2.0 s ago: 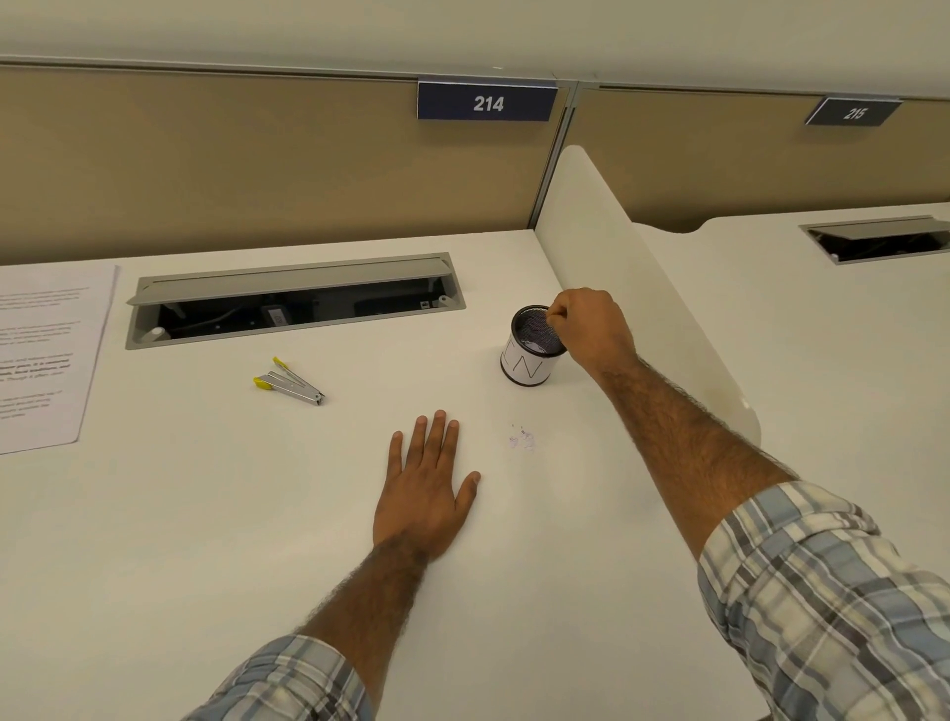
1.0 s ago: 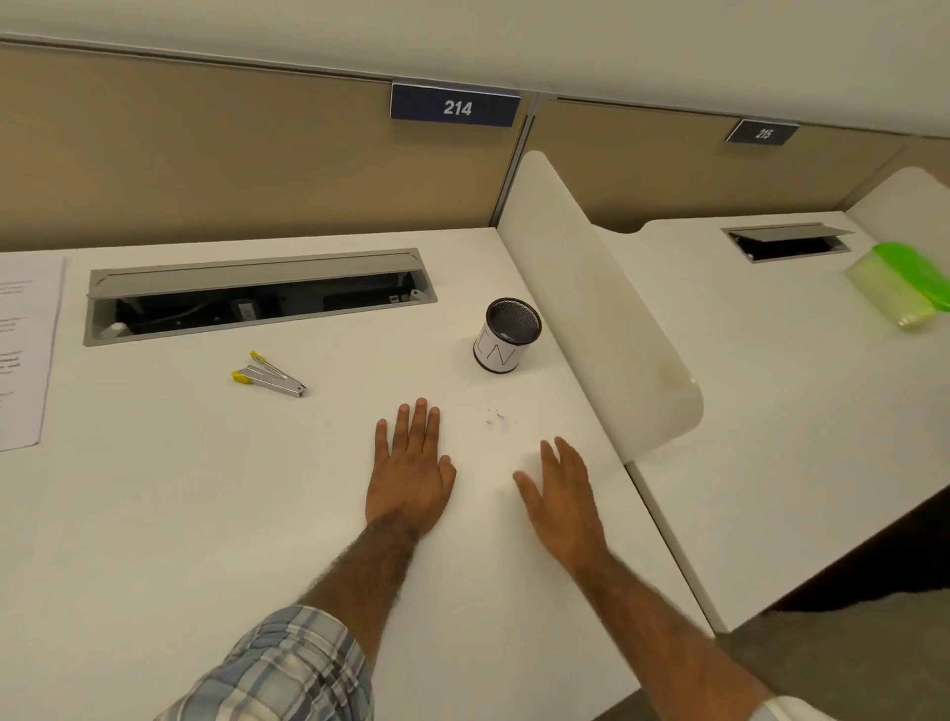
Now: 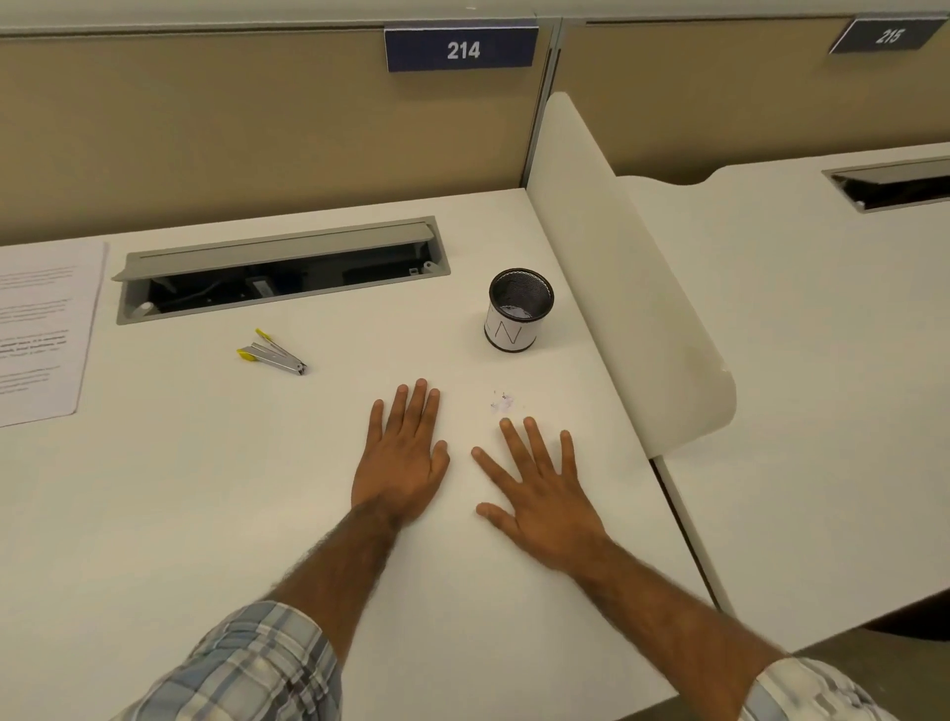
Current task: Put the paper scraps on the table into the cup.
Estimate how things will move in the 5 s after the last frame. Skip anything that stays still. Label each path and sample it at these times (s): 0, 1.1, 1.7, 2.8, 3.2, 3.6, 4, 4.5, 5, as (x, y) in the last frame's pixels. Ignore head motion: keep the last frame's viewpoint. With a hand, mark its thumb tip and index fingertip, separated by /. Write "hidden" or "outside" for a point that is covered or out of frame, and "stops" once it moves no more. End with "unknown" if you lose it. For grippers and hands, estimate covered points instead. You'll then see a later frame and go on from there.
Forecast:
pinch of small paper scraps: (502, 400) (502, 400) (502, 400) (502, 400) (502, 400) hidden hidden hidden (520, 391)
right hand: (485, 502)/(485, 445) (492, 422)/(539, 391) (498, 429)/(541, 387) (471, 433)/(528, 399) (536, 404)/(517, 401) (515, 408)/(508, 404) (524, 409)/(514, 414) (525, 405)/(513, 405) (524, 389)/(521, 387)

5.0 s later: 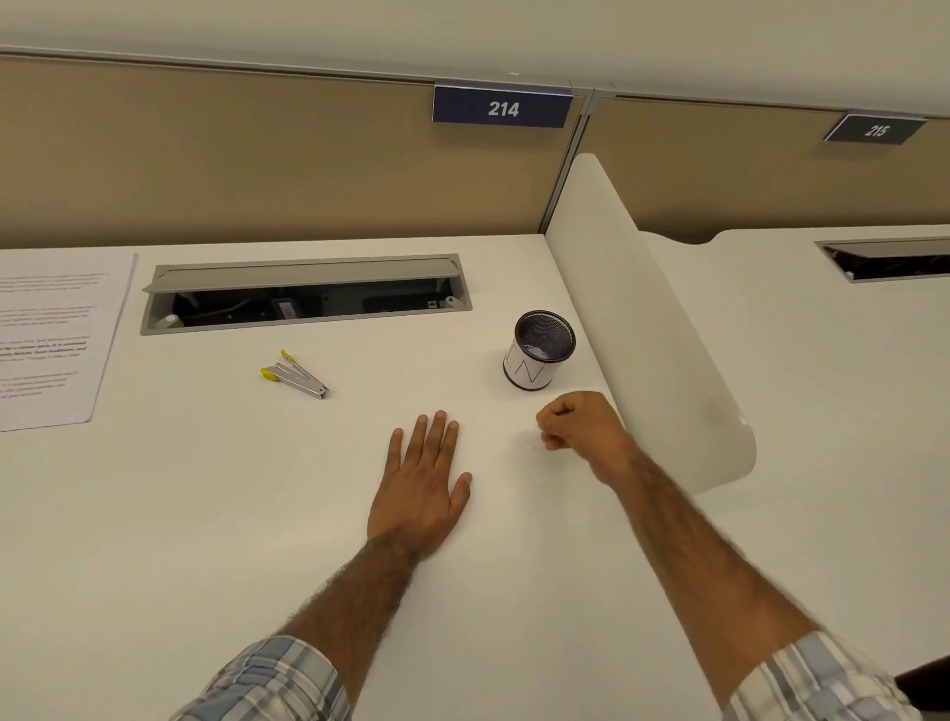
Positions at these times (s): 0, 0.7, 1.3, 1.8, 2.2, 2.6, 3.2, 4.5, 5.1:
pinch of small paper scraps: (543, 430) (545, 343) hidden hidden hidden hidden hidden hidden hidden
right hand: (546, 428)/(543, 426) (562, 332)/(551, 333) (568, 322)/(548, 321) (554, 323)/(550, 319) (543, 436)/(550, 425) (500, 478)/(547, 440) (510, 468)/(535, 421) (535, 439)/(520, 443) (554, 447)/(543, 452)

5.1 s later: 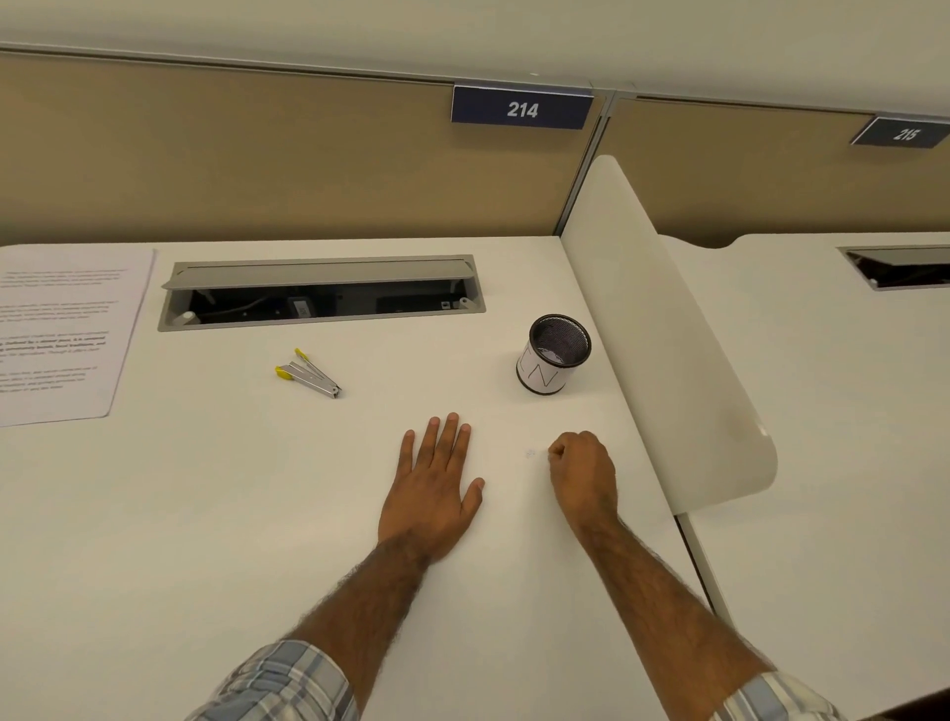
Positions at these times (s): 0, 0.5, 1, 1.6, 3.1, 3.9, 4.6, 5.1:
right hand: (567, 453)/(556, 457) (533, 452)/(529, 444) (542, 454)/(532, 454) (539, 434)/(534, 431) (570, 336)/(569, 311) (500, 482)/(540, 441) (509, 484)/(526, 440) (499, 484)/(519, 437)

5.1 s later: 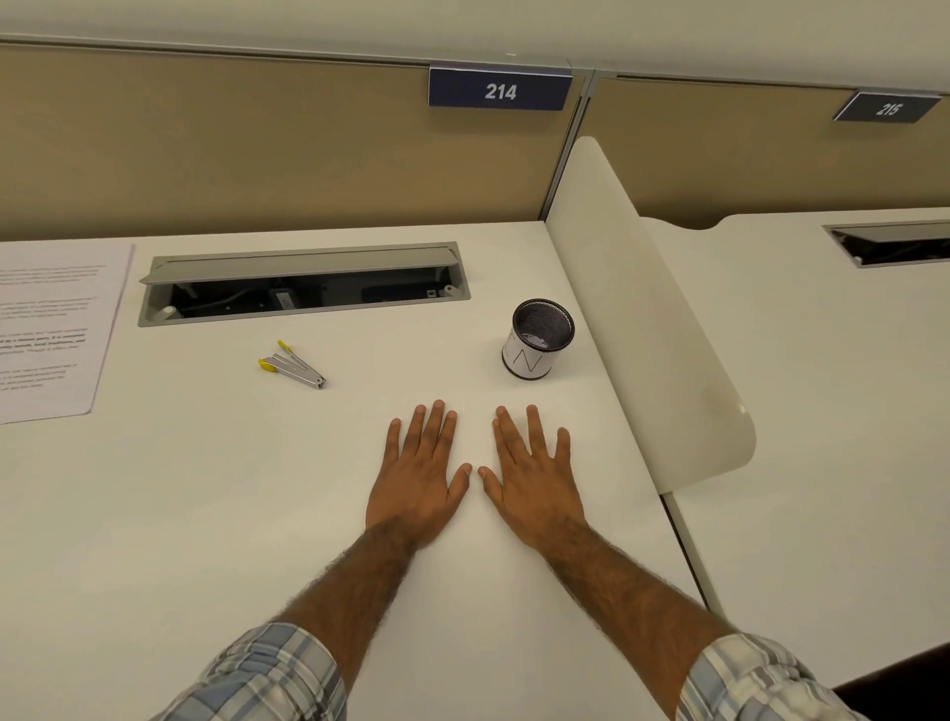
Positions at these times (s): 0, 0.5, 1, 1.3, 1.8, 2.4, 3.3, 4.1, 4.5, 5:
tiny white paper scrap: hidden (516, 419) (559, 315) hidden hidden hidden hidden hidden hidden hidden
tiny white paper scrap: hidden hidden hidden hidden hidden hidden hidden hidden (514, 404) (558, 319)
right hand: (486, 469)/(505, 422) (523, 434)/(511, 421) (568, 319)/(557, 320) (572, 318)/(565, 323) (547, 321)/(550, 318) (561, 320)/(547, 322) (559, 303)/(556, 298) (480, 468)/(502, 424) (528, 418)/(511, 403) (567, 324)/(556, 323)

